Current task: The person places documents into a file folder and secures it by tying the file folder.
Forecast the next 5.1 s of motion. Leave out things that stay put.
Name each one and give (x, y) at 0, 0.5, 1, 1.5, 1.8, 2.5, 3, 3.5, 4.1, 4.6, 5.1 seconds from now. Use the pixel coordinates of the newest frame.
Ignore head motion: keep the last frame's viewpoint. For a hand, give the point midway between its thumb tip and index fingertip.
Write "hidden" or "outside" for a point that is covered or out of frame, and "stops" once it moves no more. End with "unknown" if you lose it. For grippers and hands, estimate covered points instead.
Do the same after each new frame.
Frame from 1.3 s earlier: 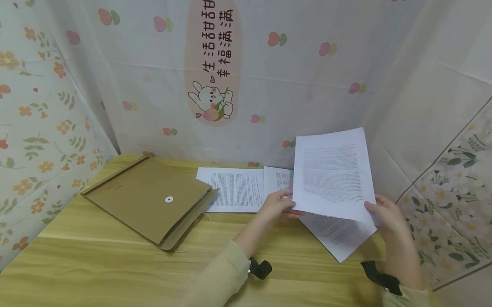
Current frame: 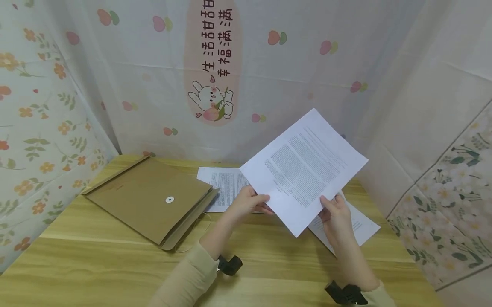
white two-column printed document: (304, 169) (290, 187) (277, 198) (268, 201) (260, 208) (257, 215) (253, 222) (250, 224) (242, 221) (238, 215) (224, 218)
left hand: (274, 194) (251, 197) (234, 198) (222, 193) (214, 187) (194, 203) (183, 221) (176, 225) stops
right hand: (327, 191) (345, 194) (331, 203) (323, 207) (315, 215) (307, 228) (302, 234) (299, 235) (290, 231) (285, 227) (268, 231)

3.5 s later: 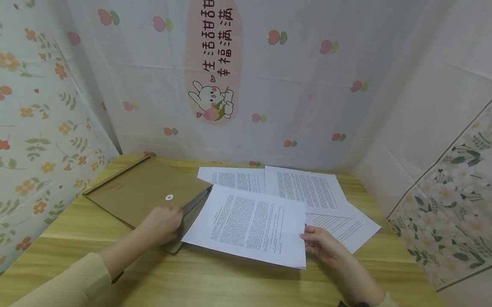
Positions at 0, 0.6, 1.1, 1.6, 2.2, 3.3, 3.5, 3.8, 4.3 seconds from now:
white two-column printed document: (250, 223) (242, 221) (238, 215) (224, 218) (210, 216) (190, 209) stops
right hand: (299, 235) (291, 231) (285, 227) (268, 231) (248, 229) (221, 219) (217, 218) (214, 215) (203, 209)

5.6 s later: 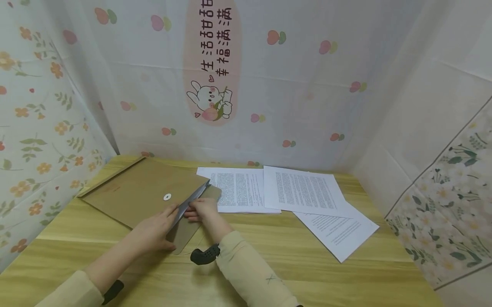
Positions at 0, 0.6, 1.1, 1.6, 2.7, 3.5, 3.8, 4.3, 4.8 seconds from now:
left hand: (179, 228) (180, 230) (189, 222) (215, 198) (256, 183) (268, 189) (272, 200) (273, 197) (266, 197)
right hand: (190, 205) (195, 204) (211, 201) (269, 187) (347, 201) (346, 202) (345, 202) (343, 203) (337, 205)

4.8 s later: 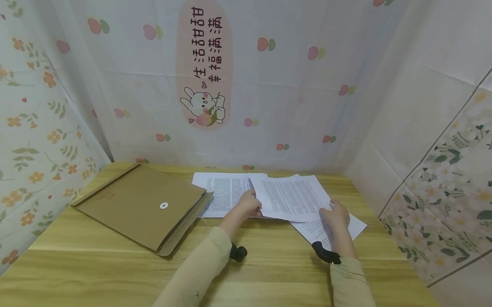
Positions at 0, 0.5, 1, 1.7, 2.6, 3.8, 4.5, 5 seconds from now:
white printed document: (291, 196) (288, 187) (285, 182) (286, 179) (269, 179) (263, 204) (234, 185) (237, 192)
left hand: (261, 200) (262, 187) (259, 178) (242, 183) (227, 175) (228, 177) (187, 161) (188, 183)
right hand: (331, 206) (329, 202) (316, 205) (339, 181) (326, 177) (294, 202) (285, 204) (290, 205)

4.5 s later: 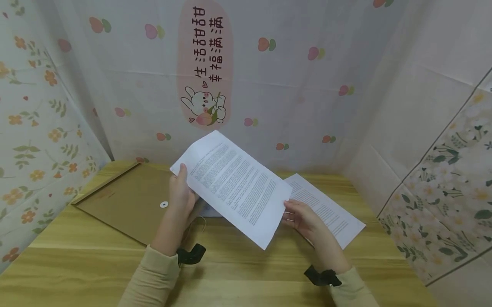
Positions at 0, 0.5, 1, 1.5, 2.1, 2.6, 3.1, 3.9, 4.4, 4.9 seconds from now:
white printed document: (234, 184) (238, 191) (236, 219) (238, 224) (237, 228) (233, 227) (233, 218) (207, 213) (188, 209) (184, 211)
left hand: (188, 160) (189, 182) (183, 209) (181, 221) (172, 224) (173, 227) stops
right hand: (285, 204) (290, 204) (284, 221) (287, 227) (286, 229) (284, 227) (281, 213) (246, 214) (223, 205) (209, 201)

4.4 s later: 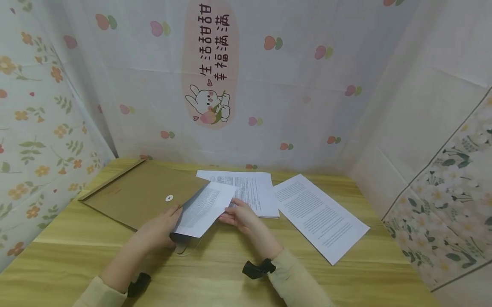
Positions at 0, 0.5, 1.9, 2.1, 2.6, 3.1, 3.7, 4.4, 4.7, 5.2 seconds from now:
left hand: (179, 228) (178, 227) (180, 227) (180, 228) (188, 231) (204, 212) (213, 205) (217, 210) stops
right hand: (226, 205) (212, 201) (198, 202) (199, 202) (205, 202) (234, 193) (265, 186) (283, 190) (281, 191) (274, 196)

